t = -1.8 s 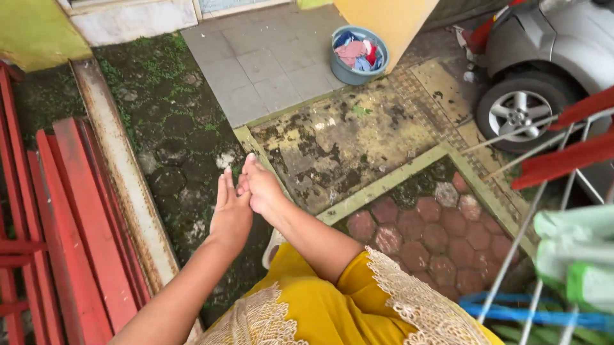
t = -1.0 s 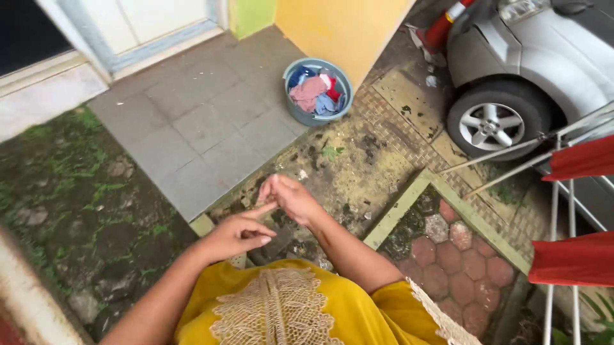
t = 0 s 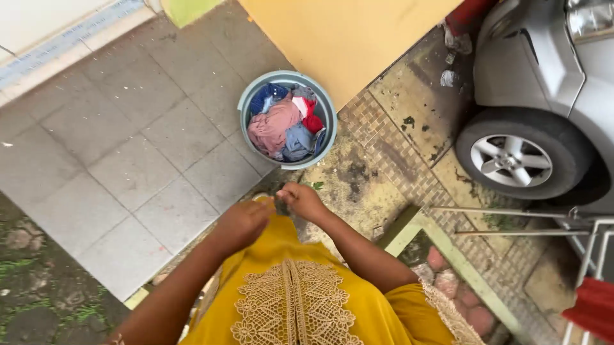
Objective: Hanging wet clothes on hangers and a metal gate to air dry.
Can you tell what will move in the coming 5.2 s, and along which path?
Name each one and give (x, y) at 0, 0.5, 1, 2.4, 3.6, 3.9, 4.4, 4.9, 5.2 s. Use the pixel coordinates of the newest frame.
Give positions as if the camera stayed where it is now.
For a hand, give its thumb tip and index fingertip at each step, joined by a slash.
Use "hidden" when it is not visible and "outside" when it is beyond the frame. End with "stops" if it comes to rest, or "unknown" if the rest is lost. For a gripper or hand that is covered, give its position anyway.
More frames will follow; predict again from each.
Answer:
pink pants: (273, 126) (273, 126) (270, 123) (268, 149) (454, 210) (473, 280) outside outside outside
left hand: (268, 221)/(272, 212) (243, 143)/(255, 122) (266, 188)/(263, 172) (256, 171)/(273, 149) (450, 197)/(478, 172) (474, 249)/(502, 244) (490, 288)/(505, 294) outside outside
right hand: (278, 194)/(282, 197) (307, 140)/(310, 135) (282, 137)/(281, 132) (299, 143)/(299, 141) (481, 255)/(509, 239) outside/(491, 340) outside outside outside

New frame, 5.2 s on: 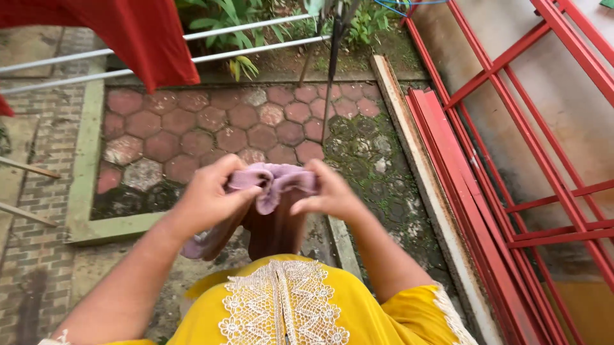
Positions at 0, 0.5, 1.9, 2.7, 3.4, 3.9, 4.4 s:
pink pants: (271, 196) (299, 169) outside outside (76, 53) outside outside
metal drying rack: (206, 48) (206, 48) (206, 48) (175, 12) (250, 9) outside outside
left hand: (255, 191)/(243, 181) (309, 194)/(279, 139) outside outside outside/(4, 25) unknown
right hand: (293, 208)/(303, 181) (303, 179)/(309, 162) outside outside outside outside outside

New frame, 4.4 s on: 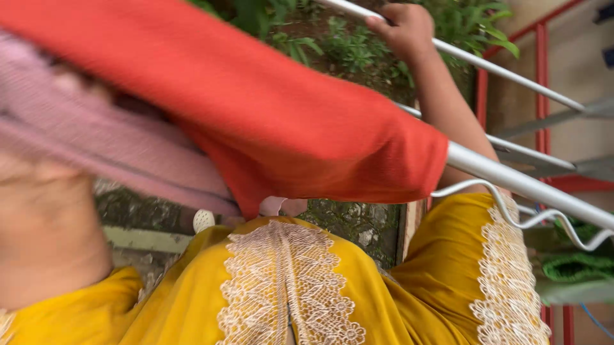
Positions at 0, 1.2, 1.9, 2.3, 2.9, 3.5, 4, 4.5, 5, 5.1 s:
pink pants: (101, 144) outside (97, 196) (123, 210) (165, 302) (448, 319) (538, 299) (590, 270) (569, 209) (571, 208)
metal drying rack: (451, 120) (315, 93) (367, 122) (348, 110) (342, 94) (342, 94) (342, 94) (604, 123) outside outside
left hand: outside (40, 159)/(44, 156) unknown
right hand: (368, 21)/(382, 27) (347, 54)/(364, 60) (337, 157)/(350, 144) (354, 142)/(370, 135) (306, 236)/(310, 209) (427, 311)/(428, 292) (544, 299)/(538, 288) (607, 271)/(592, 260) (586, 208)/(561, 195) (587, 206)/(561, 194)

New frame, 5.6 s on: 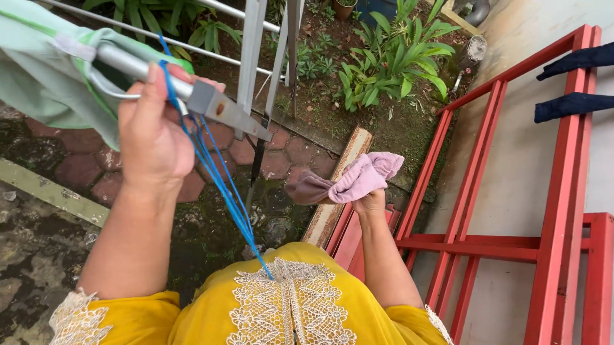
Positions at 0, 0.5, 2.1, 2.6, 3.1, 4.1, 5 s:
pink pants: (357, 179) (297, 187) (292, 167) (314, 61) outside outside outside
metal drying rack: (206, 62) (31, 215) hidden (85, 93) stops
left hand: (154, 72)/(183, 81) outside unknown
right hand: (363, 175)/(359, 161) (311, 177)/(308, 161) (294, 157)/(289, 142) (310, 47)/(306, 28) outside outside outside

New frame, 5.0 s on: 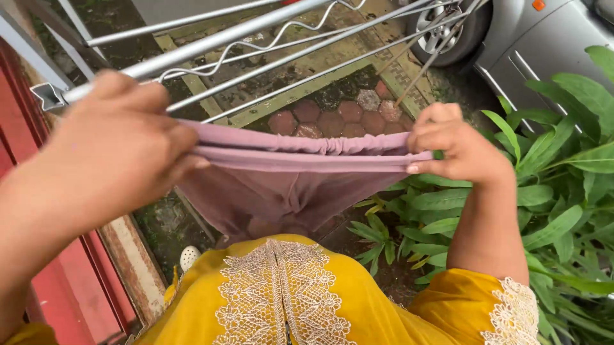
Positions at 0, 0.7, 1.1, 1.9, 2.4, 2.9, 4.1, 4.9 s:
pink pants: (297, 172) (269, 83) (273, 119) (283, 71) (287, 56) (259, 47) (272, 61) (305, 34)
right hand: (408, 176)/(410, 160) outside (352, 26)/(375, 2) (377, 1)/outside outside outside outside outside

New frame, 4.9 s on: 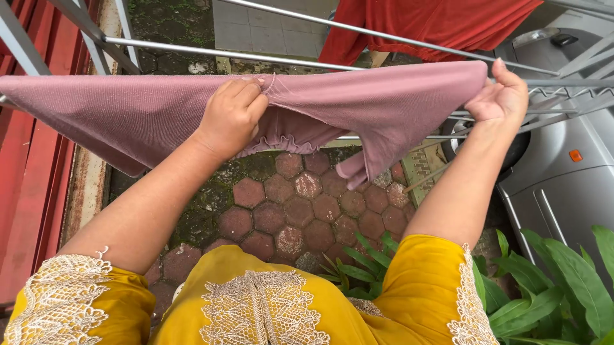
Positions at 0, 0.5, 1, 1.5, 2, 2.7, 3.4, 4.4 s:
pink pants: (278, 107) (257, 117) (245, 125) (245, 125) (245, 125) hidden hidden hidden
left hand: (256, 110)/(259, 101) (263, 130)/(276, 109) (157, 263)/(149, 234) outside outside outside outside outside
right hand: (497, 61)/(488, 57) (430, 83)/(434, 76) (320, 197)/(332, 189) (70, 247)/(71, 229) (44, 193)/(59, 179) (71, 77)/(86, 70) outside outside

